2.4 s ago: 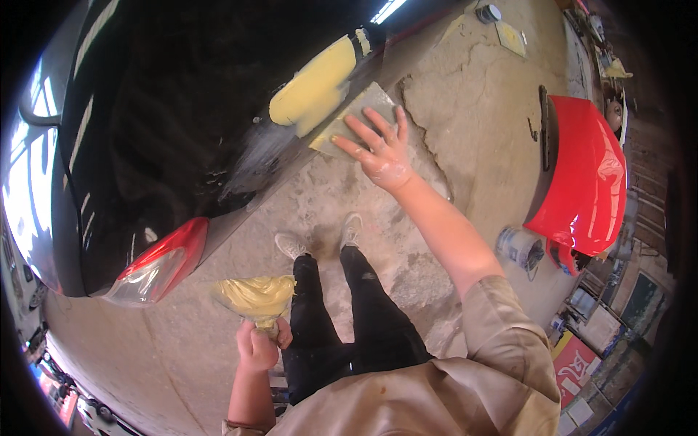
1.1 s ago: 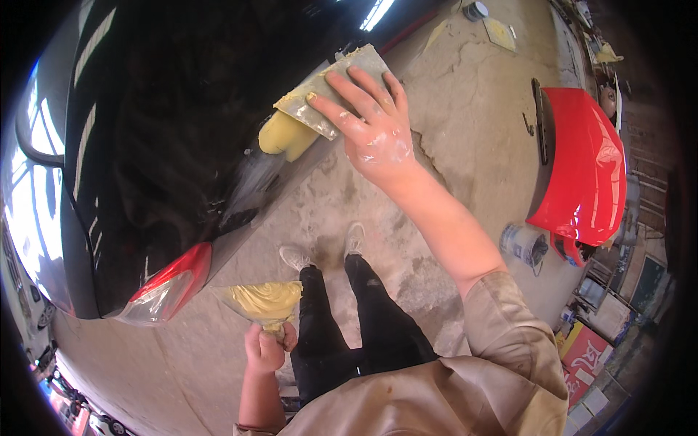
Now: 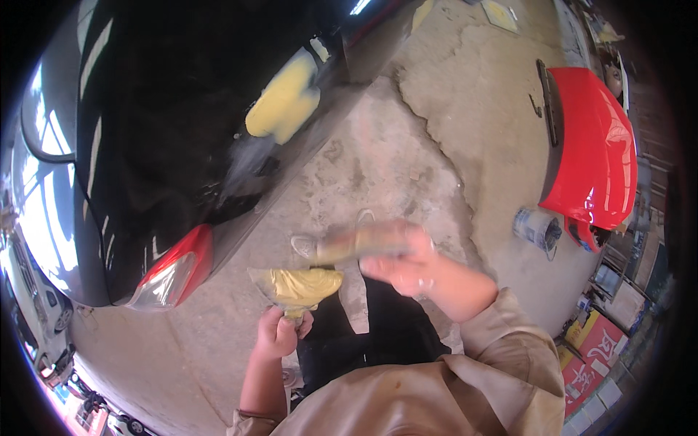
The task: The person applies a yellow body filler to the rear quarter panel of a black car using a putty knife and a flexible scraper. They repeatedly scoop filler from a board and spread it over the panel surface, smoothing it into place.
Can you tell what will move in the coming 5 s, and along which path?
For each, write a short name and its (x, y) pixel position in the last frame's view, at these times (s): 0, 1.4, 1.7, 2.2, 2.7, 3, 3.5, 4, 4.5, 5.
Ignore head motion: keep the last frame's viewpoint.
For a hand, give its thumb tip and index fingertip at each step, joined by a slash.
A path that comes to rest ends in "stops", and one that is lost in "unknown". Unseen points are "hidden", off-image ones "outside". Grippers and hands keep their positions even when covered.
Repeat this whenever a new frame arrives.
putty knife with handle: (294, 292) (287, 308) (285, 320) (237, 407) (197, 435) outside outside (108, 402) (51, 342) (26, 307)
flat rectangular flexible scraper: (354, 244) (306, 118) (313, 122) (262, 324) outside (132, 422) (117, 390) (78, 327) (61, 279) (28, 248)
left hand: (281, 315)/(305, 313) (283, 331)/(307, 316) (286, 339)/(308, 331) (248, 427)/(267, 413) outside outside outside (116, 410)/(116, 403) (56, 352)/(58, 345) (27, 307)/(28, 303)
right hand: (358, 263)/(340, 241) (323, 139)/(291, 135) (325, 143)/(302, 138) (285, 340)/(266, 322) outside (127, 425)/(118, 412) (110, 387)/(114, 388) (71, 323)/(75, 321) (56, 274)/(59, 271) (25, 243)/(27, 241)

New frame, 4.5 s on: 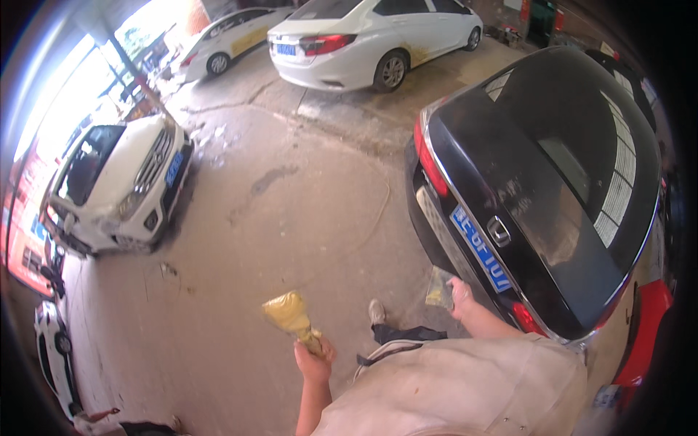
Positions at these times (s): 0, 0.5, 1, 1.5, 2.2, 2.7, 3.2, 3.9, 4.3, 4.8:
putty knife with handle: (290, 316) (234, 209) (276, 108) (309, 62) (389, 41) (431, 43) (457, 43) (475, 50) (502, 63) (507, 89)
flat rectangular flexible scraper: (441, 289) (348, 192) (373, 158) (376, 107) (400, 49) (432, 32) (458, 31) (473, 37) (462, 56) (448, 101)
left hand: (290, 339)/(316, 337) (256, 218)/(255, 217) (280, 118)/(280, 124) (313, 70)/(312, 74) (389, 47)/(389, 47) (430, 43)/(432, 43) (457, 44)/(460, 41) (480, 50)/(481, 48) (494, 61)/(498, 61) (498, 89)/(501, 90)
right hand: (446, 279)/(436, 279) (353, 183)/(348, 184) (379, 152)/(378, 158) (381, 105)/(380, 109) (403, 49)/(405, 50) (436, 32)/(437, 33) (461, 32)/(463, 33) (476, 37)/(479, 41) (458, 53)/(460, 58) (446, 99)/(445, 103)

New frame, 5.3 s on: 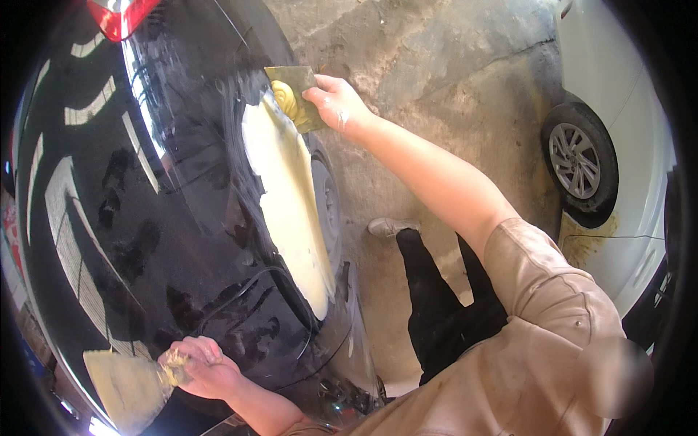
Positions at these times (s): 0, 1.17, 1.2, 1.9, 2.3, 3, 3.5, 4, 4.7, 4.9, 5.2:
putty knife with handle: (133, 387) (129, 385) (127, 384) (123, 379) (124, 384) (130, 380) (132, 380) (136, 380) (152, 342) (258, 305) (304, 294)
flat rectangular flexible scraper: (296, 98) (270, 121) (271, 122) (278, 187) (291, 226) (310, 262) (321, 282) (329, 297) (367, 255) (386, 207) (371, 315)
left hand: (182, 362)/(178, 350) (170, 381)/(183, 371) (169, 381)/(183, 371) (158, 373)/(180, 367) (149, 373)/(173, 366) (142, 378)/(160, 366) (131, 378)/(156, 370) (132, 413)/(140, 348) (192, 373)/(204, 333) (267, 367)/(275, 318) (292, 343)/(306, 316)
right hand: (305, 93)/(294, 90) (287, 135)/(272, 117) (287, 137)/(272, 120) (306, 195)/(280, 177) (318, 231)/(292, 219) (330, 273)/(312, 265) (337, 292)/(321, 288) (344, 306)/(329, 306) (387, 267)/(370, 255) (401, 243)/(387, 211) (381, 318)/(355, 330)

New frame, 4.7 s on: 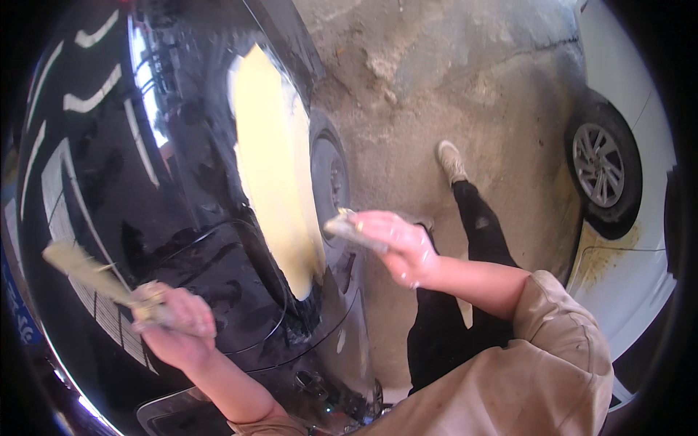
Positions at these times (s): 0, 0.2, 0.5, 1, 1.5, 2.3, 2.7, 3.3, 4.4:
putty knife with handle: (100, 280) (213, 263) (266, 259) (129, 291) (116, 302) (112, 302) (103, 304) (95, 298) (96, 303)
flat rectangular flexible scraper: (354, 230) (357, 151) (294, 265) (308, 162) (258, 74) (281, 78) (252, 99) (271, 189) (256, 86)
left hand: (132, 322)/(155, 285) (208, 333)/(234, 284) (243, 313)/(272, 288) (157, 350)/(183, 287) (144, 354)/(154, 289) (144, 352)/(153, 292) (136, 351)/(149, 295) (130, 352)/(148, 292) (134, 351)/(144, 290)
right hand: (378, 248)/(356, 229) (379, 200)/(358, 154) (324, 282)/(254, 274) (338, 175)/(304, 155) (278, 88)/(259, 72) (299, 91)/(282, 75) (283, 109)/(258, 93) (306, 203)/(267, 192) (282, 98)/(259, 83)

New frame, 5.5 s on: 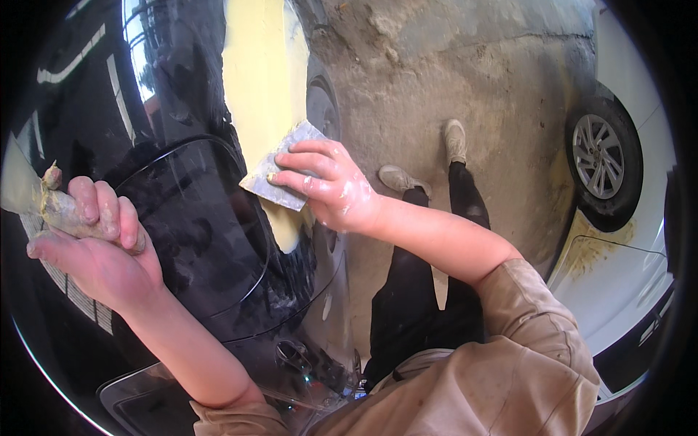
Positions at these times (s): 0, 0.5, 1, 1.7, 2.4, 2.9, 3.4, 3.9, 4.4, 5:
putty knife with handle: (31, 194) (35, 186) (35, 185) (264, 259) (346, 274) (369, 174) (344, 126) (338, 153) (345, 171) (345, 207)
flat rectangular flexible scraper: (285, 167) (297, 196) (310, 219) (495, 122) (448, 110) outside outside (397, 116) outside outside
left hand: (31, 255)/(61, 166) (21, 220)/(58, 157) (18, 208)/(54, 156) (235, 348)/(290, 265) (343, 331)/(382, 269) (369, 209)/(391, 178) (374, 165)/(365, 135) (388, 155)/(374, 155) (390, 173)/(378, 173) (390, 204)/(364, 194)
right hand: (312, 189)/(277, 177) (316, 219)/(289, 211) (328, 243)/(302, 241) (509, 172)/(499, 131) (464, 127)/(438, 103) outside outside (416, 109)/(405, 123) outside (287, 8)/outside

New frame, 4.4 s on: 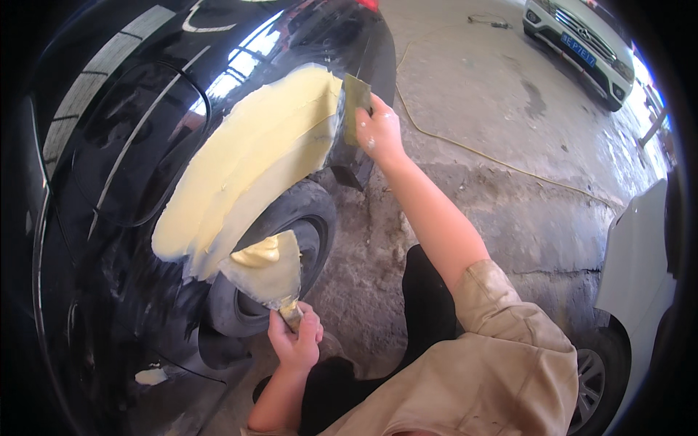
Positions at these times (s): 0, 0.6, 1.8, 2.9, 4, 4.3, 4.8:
putty knife with handle: (269, 275) (243, 306) (247, 322) (255, 321) (292, 288) (332, 288) (337, 277)
flat rectangular flexible scraper: (356, 109) (331, 100) (234, 193) (227, 280) (340, 237) (353, 289) (408, 198)
left hand: (309, 312)/(298, 304) (286, 339)/(270, 315) (292, 355)/(274, 326) (274, 363)/(282, 328) (302, 333)/(310, 301) (327, 308)/(325, 285) (331, 311)/(320, 286)
right hand: (362, 110)/(360, 93) (334, 119)/(333, 96) (259, 224)/(233, 189) (246, 308)/(219, 287) (372, 256)/(352, 247) (359, 270)/(342, 263) (421, 188)/(403, 172)

